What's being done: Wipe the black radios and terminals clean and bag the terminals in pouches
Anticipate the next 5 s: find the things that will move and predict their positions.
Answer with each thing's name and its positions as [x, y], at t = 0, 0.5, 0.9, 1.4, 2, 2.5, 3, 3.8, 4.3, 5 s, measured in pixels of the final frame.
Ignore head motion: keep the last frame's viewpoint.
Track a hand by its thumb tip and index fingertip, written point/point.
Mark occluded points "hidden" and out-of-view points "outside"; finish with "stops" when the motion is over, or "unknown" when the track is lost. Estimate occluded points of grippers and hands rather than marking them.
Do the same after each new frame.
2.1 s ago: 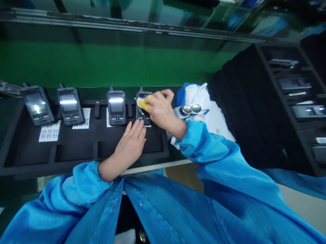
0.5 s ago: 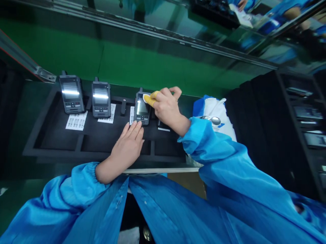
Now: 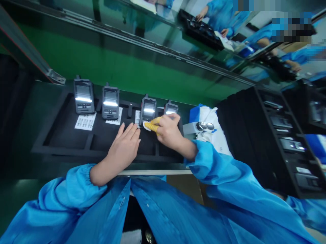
small white wiping pad: [146, 125] [115, 97] [108, 94] [114, 93] [102, 93] [93, 107] [97, 102] [93, 103] [92, 100] [89, 100]
left hand: [138, 137]/[140, 128] [117, 131]/[118, 121] [117, 132]/[118, 122] [118, 132]/[118, 122] [100, 129]/[102, 121] [94, 125]/[93, 114] stops
right hand: [156, 126]/[147, 127] [118, 100]/[115, 103] [111, 97]/[112, 102] [119, 92]/[117, 98] [110, 93]/[105, 97] [96, 104]/[95, 107] [99, 102]/[100, 109] [95, 103]/[102, 111] [92, 98]/[99, 106] [90, 102]/[95, 106]

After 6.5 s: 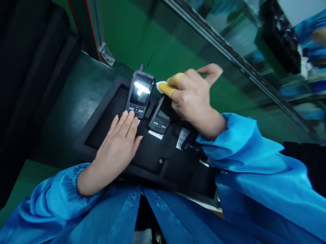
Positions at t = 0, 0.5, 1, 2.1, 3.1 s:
small white wiping pad: [160, 86] [172, 77] outside [139, 85] [140, 106]
right hand: [159, 86]/[155, 95] [179, 74]/[168, 79] outside [152, 85]/[140, 87] [147, 110]/[139, 113]

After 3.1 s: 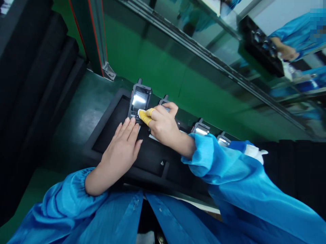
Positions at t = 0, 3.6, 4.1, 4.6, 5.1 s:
black handheld terminal: [223, 141] [223, 141] [223, 141] [223, 141] [212, 146]
white translucent pouch: hidden [268, 217] [223, 197] outside [188, 194]
left hand: [139, 139]/[139, 124] outside/[267, 180] [273, 197]/[226, 167] [253, 226]/[217, 212] [211, 157]/[196, 159]

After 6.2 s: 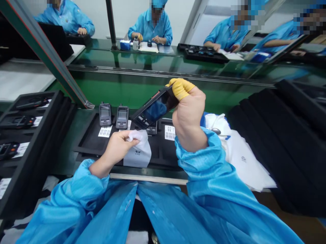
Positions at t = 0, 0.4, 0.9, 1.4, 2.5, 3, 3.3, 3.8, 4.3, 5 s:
black handheld terminal: [155, 108] [152, 110] [150, 121] hidden hidden hidden hidden hidden hidden hidden
white translucent pouch: [138, 150] [135, 147] [144, 144] [171, 129] [168, 128] [174, 131] [173, 134] stops
white translucent pouch: hidden hidden hidden hidden [242, 152] [267, 140] [241, 152] [259, 157] [193, 139] [136, 139]
left hand: [142, 141]/[140, 136] [142, 137]/[136, 133] [143, 127]/[143, 127] [175, 111]/[172, 117] [173, 135]/[168, 120] [179, 135]/[176, 125] [176, 137]/[172, 129] [173, 140]/[170, 134] [194, 124]/[188, 132] [142, 124]/[135, 124]
right hand: [170, 80]/[164, 79] [166, 82]/[162, 85] [146, 99]/[146, 102] [202, 105]/[191, 105] [245, 147]/[251, 148] [284, 140]/[278, 133] [244, 142]/[251, 143] [265, 144]/[265, 145] [192, 137]/[186, 129] [147, 110]/[148, 112]

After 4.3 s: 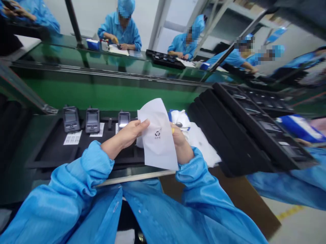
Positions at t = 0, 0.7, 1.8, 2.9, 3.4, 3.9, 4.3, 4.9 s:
black handheld terminal: [124, 121] [126, 123] [117, 96] hidden hidden hidden hidden hidden
white translucent pouch: [158, 134] [109, 141] [114, 143] [124, 127] [119, 130] [120, 134] [120, 138] [120, 138]
white translucent pouch: hidden hidden hidden hidden hidden [198, 140] [209, 128] [100, 123]
left hand: [155, 121]/[154, 128] [109, 125]/[104, 126] [114, 127]/[109, 126] [119, 110]/[121, 124] [112, 100]/[120, 107] unknown
right hand: [156, 132]/[153, 126] [120, 112]/[120, 113] [129, 65]/[123, 65] [121, 107]/[119, 107] [196, 118]/[199, 109] [202, 142]/[202, 140] [213, 127]/[210, 127] [103, 118]/[108, 122]

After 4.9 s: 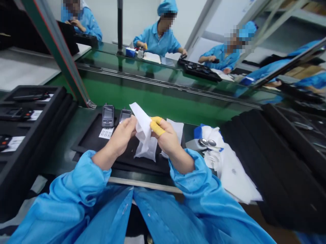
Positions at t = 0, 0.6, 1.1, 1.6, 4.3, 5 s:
black handheld terminal: [125, 117] [125, 117] [129, 111] [144, 99] hidden hidden
white translucent pouch: [142, 126] [107, 139] [107, 145] [119, 139] stops
white translucent pouch: hidden hidden hidden hidden [264, 160] [124, 132]
left hand: [136, 115]/[140, 123] [104, 126]/[100, 136] [102, 122]/[101, 131] [122, 122]/[118, 126] [145, 122]/[143, 115] [121, 116]/[120, 118]
right hand: [148, 122]/[148, 126] [126, 106]/[127, 107] [130, 98]/[130, 98] [163, 67]/[162, 69] [276, 153]/[272, 159] [140, 118]/[142, 113]

